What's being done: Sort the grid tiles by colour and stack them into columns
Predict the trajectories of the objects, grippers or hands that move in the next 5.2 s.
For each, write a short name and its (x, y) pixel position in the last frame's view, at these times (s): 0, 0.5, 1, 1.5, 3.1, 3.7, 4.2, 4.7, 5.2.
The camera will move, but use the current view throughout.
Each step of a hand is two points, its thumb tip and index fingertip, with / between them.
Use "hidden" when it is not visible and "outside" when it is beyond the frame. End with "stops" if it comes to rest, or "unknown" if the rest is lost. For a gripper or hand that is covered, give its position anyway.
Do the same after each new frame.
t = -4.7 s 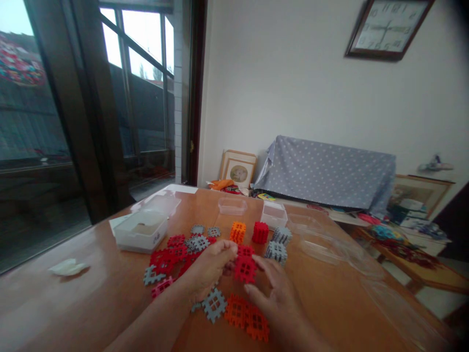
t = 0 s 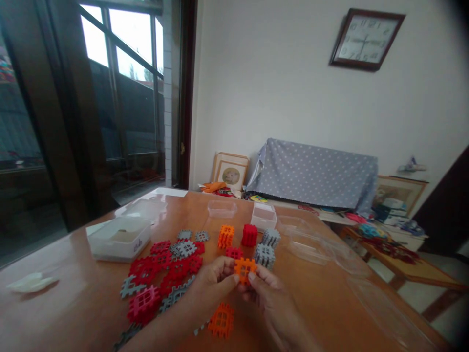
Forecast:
orange grid tile: (245, 270) (240, 268) (237, 280) (238, 270) (227, 228) stops
left hand: (242, 276)/(243, 273) (238, 271)/(236, 274) (234, 271)/(236, 269) (232, 285)/(236, 259) (222, 231)/(227, 227) (224, 234)/(229, 229) (220, 232)/(224, 221) (202, 261)/(208, 254) (196, 260)/(200, 258)
right hand: (249, 271)/(241, 272) (247, 270)/(243, 271) (246, 274)/(247, 283) (247, 274)/(247, 283) unknown

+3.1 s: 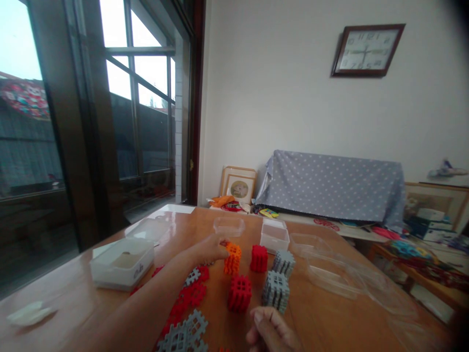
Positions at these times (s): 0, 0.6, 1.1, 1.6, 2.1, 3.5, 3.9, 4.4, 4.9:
orange grid tile: outside outside outside outside outside (245, 307) (247, 301) stops
left hand: (226, 255)/(233, 250) (229, 259)/(235, 252) (224, 257)/(229, 243) (203, 294)/(210, 285) (196, 292)/(202, 288) (232, 302)/(230, 298) (241, 327)/(244, 292) (234, 320)/(242, 288) (234, 321)/(241, 288)

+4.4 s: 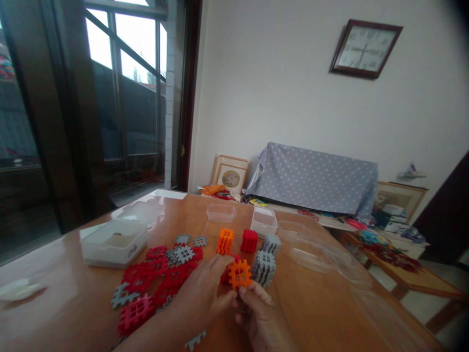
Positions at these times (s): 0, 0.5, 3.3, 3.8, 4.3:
orange grid tile: (240, 274) (238, 274) hidden (226, 234) (226, 234)

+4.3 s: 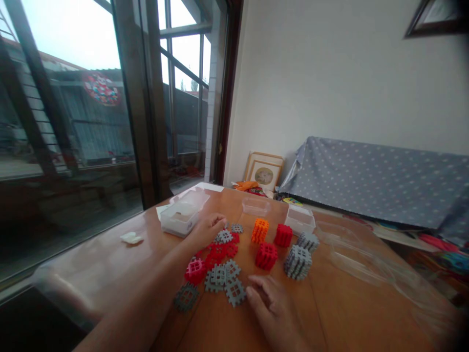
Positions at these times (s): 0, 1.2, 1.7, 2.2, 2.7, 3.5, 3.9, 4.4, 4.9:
grey grid tile: (224, 236) (224, 236) (224, 236) (224, 236) (229, 234) (232, 233) (245, 234) (265, 253) (264, 252)
left hand: (227, 221)/(228, 225) (215, 228)/(214, 231) unknown
right hand: (251, 293)/(247, 286) (222, 315)/(225, 284) (237, 307)/(234, 279) (246, 291)/(239, 279) (248, 294)/(240, 280) (247, 295)/(240, 283) (254, 280)/(248, 271) (277, 260)/(270, 271) (266, 268)/(275, 249)

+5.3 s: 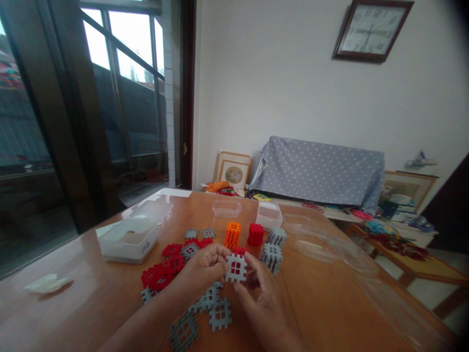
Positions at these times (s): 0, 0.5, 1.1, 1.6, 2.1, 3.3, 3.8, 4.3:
grey grid tile: (235, 268) (235, 270) (264, 254) (274, 248) stops
left hand: (231, 266)/(232, 260) (232, 266)/(232, 262) (224, 249)/(225, 253) (226, 248)/(224, 255) (224, 249)/(222, 257) (222, 249)/(221, 256) (212, 239)/(211, 243) (184, 233)/(184, 238)
right hand: (241, 285)/(246, 256) (240, 288)/(243, 260) (269, 267)/(267, 250) (283, 255)/(281, 243) (281, 256)/(278, 242) (276, 256)/(273, 238) (288, 241)/(286, 234) (249, 272)/(254, 290)

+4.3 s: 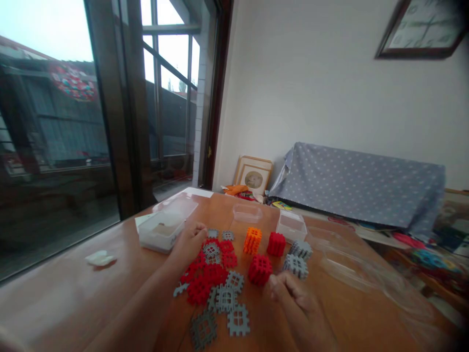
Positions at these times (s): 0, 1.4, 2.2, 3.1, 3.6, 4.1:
grey grid tile: (212, 251) (246, 261) (261, 274) (299, 257) stops
left hand: (209, 231)/(208, 236) (247, 267)/(249, 261) (258, 273)/(262, 277) (239, 244)/(239, 249) (242, 244)/(240, 249) (244, 246)/(244, 252)
right hand: (274, 281)/(278, 301) (258, 295)/(258, 279) (264, 295)/(270, 268) (306, 263)/(307, 250) stops

